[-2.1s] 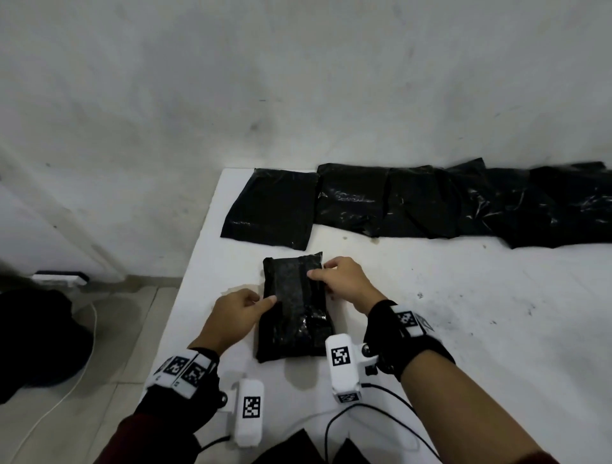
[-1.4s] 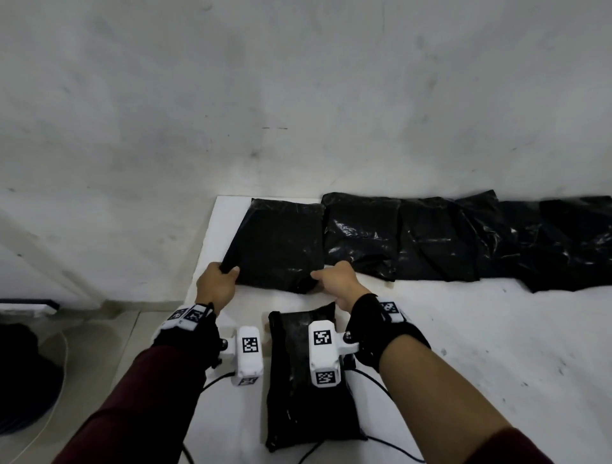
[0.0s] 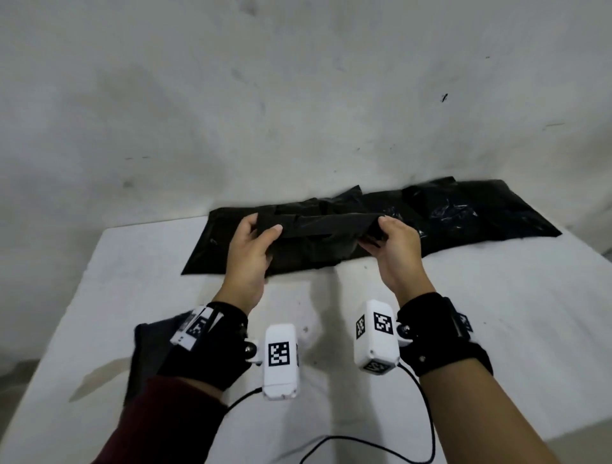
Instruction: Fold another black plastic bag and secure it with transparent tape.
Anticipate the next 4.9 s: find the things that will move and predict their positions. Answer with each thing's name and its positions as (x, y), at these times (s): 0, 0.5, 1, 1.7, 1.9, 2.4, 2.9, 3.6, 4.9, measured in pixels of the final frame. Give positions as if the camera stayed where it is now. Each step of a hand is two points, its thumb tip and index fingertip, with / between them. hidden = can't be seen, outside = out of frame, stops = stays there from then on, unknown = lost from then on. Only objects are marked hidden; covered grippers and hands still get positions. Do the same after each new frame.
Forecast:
black plastic bag: (318, 230) (348, 332) (348, 338) (350, 334) (350, 339) (348, 339) (342, 341) (340, 342) (339, 328)
left hand: (281, 233)/(277, 223) (304, 363)/(309, 371) (286, 372)/(285, 390) (353, 383)/(325, 342) (332, 386)/(310, 346) (352, 390)/(319, 342) (292, 420)/(286, 371) (278, 369)/(286, 366) (284, 378)/(287, 370)
right hand: (379, 226)/(372, 226) (401, 343)/(399, 356) (401, 348)/(409, 354) (371, 383)/(352, 343) (381, 377)/(367, 342) (366, 380)/(354, 335) (398, 365)/(390, 338) (395, 341)/(382, 336) (396, 339)/(382, 332)

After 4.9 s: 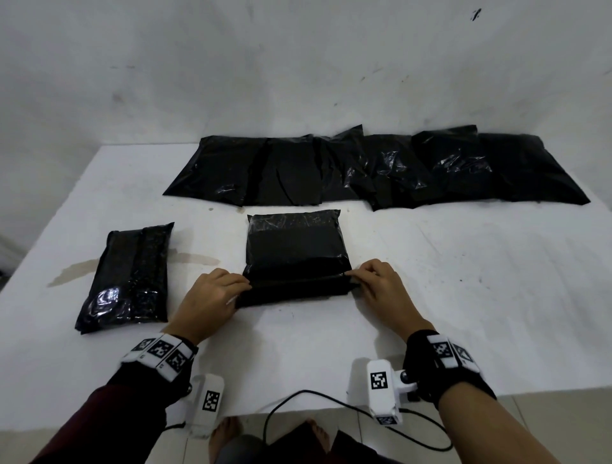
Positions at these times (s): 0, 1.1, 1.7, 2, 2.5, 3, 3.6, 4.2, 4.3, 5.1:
black plastic bag: (295, 258) (295, 260) (294, 245) stops
left hand: (238, 297)/(246, 293) (235, 279)/(248, 275) (242, 249)/(240, 268) (247, 250)/(240, 271) (251, 266)/(250, 276) (249, 285)/(242, 276) (293, 254)/(280, 231) (292, 258)/(283, 231) (294, 258)/(280, 230) (290, 256)/(265, 231)
right hand: (358, 280)/(348, 273) (353, 284)/(342, 267) (349, 241)/(359, 261) (351, 243)/(355, 263) (350, 243)/(355, 263) (351, 243)/(354, 265) (352, 246)/(352, 265) (301, 252)/(300, 229) (301, 252)/(313, 221) (311, 247)/(334, 219)

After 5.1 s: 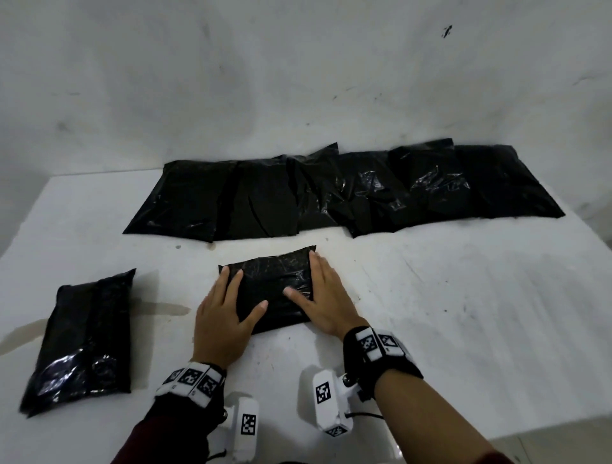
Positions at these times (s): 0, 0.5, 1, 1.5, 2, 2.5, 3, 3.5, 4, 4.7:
left hand: (265, 302)/(238, 272) (317, 285)/(295, 264) (331, 285)/(300, 259) (330, 284)/(299, 260) stops
right hand: (288, 288)/(312, 252) (355, 272)/(360, 248) (402, 275)/(403, 254) (368, 273)/(362, 251) (357, 265)/(353, 247) (359, 260)/(351, 257) (353, 247)/(348, 249) (355, 247)/(346, 247) (356, 248)/(346, 250) (356, 245)/(346, 243)

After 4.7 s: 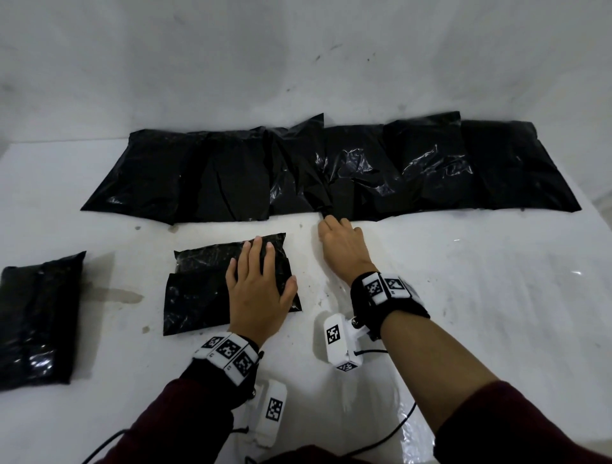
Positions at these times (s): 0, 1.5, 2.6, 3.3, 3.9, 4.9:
strip of transparent tape: hidden hidden (337, 243) (357, 206) (349, 238) (302, 260)
left hand: (291, 276)/(267, 251) (290, 278)/(268, 252) (292, 278)/(269, 252) (343, 249)/(345, 237) (333, 268)/(338, 262) (292, 263)/(301, 262)
right hand: (332, 234)/(324, 230) (341, 243)/(329, 244) (358, 253)/(343, 246) (372, 163)/(362, 170) (360, 212)/(356, 220) (337, 269)/(336, 264)

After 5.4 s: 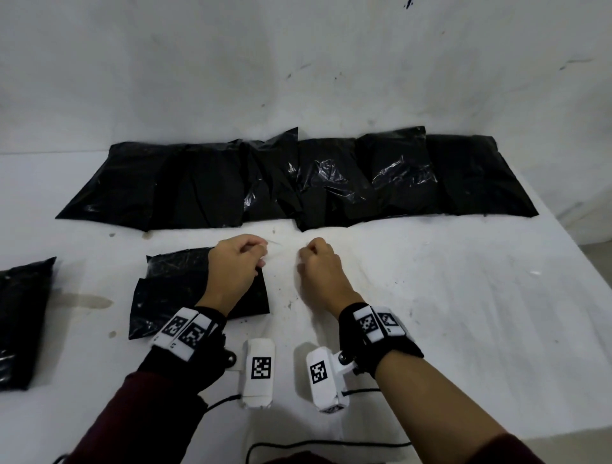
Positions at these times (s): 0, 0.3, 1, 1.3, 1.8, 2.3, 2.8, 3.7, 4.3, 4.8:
strip of transparent tape: (271, 243) (271, 236) (275, 236) (271, 236) (269, 247) (273, 261) (271, 283) hidden hidden hidden
left hand: (259, 245)/(267, 246) (260, 233)/(266, 233) (270, 237)/(270, 245) (264, 238)/(267, 244) (267, 246)/(272, 238) (276, 260)/(274, 263) (281, 278)/(275, 280) (267, 298)/(264, 301) (252, 319)/(248, 327) (245, 318)/(244, 325)
right hand: (304, 266)/(301, 261) (304, 268)/(299, 267) (309, 276)/(308, 280) (314, 280)/(313, 287) (324, 287)/(313, 285) (315, 287)/(308, 281) (311, 285)/(315, 275) (312, 280)/(314, 275) (305, 285)/(310, 275) (306, 268)/(313, 267)

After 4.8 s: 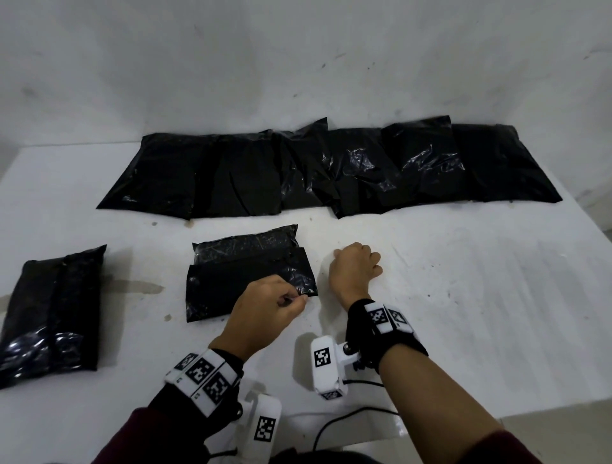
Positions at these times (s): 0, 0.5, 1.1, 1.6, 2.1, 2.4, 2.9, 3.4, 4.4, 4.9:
strip of transparent tape: hidden hidden (340, 252) (345, 259) (363, 264) (377, 225) (391, 229) (420, 219) (361, 307) hidden
left hand: (305, 298)/(297, 306) (300, 301)/(293, 309) (317, 302)/(310, 310) (323, 305)/(317, 311) (335, 316)/(329, 319) (329, 318)/(333, 323) (328, 314)/(331, 328) (308, 318)/(314, 323) (319, 313)/(298, 306) (300, 323)/(285, 295)
right hand: (345, 253)/(350, 253) (339, 255)/(339, 248) (346, 260)/(340, 254) (361, 266)/(348, 255) (373, 268)/(370, 261) (379, 246)/(386, 242) (389, 247)/(402, 246) (430, 176)/(445, 177) (373, 308)/(361, 305) (373, 362)/(362, 343)

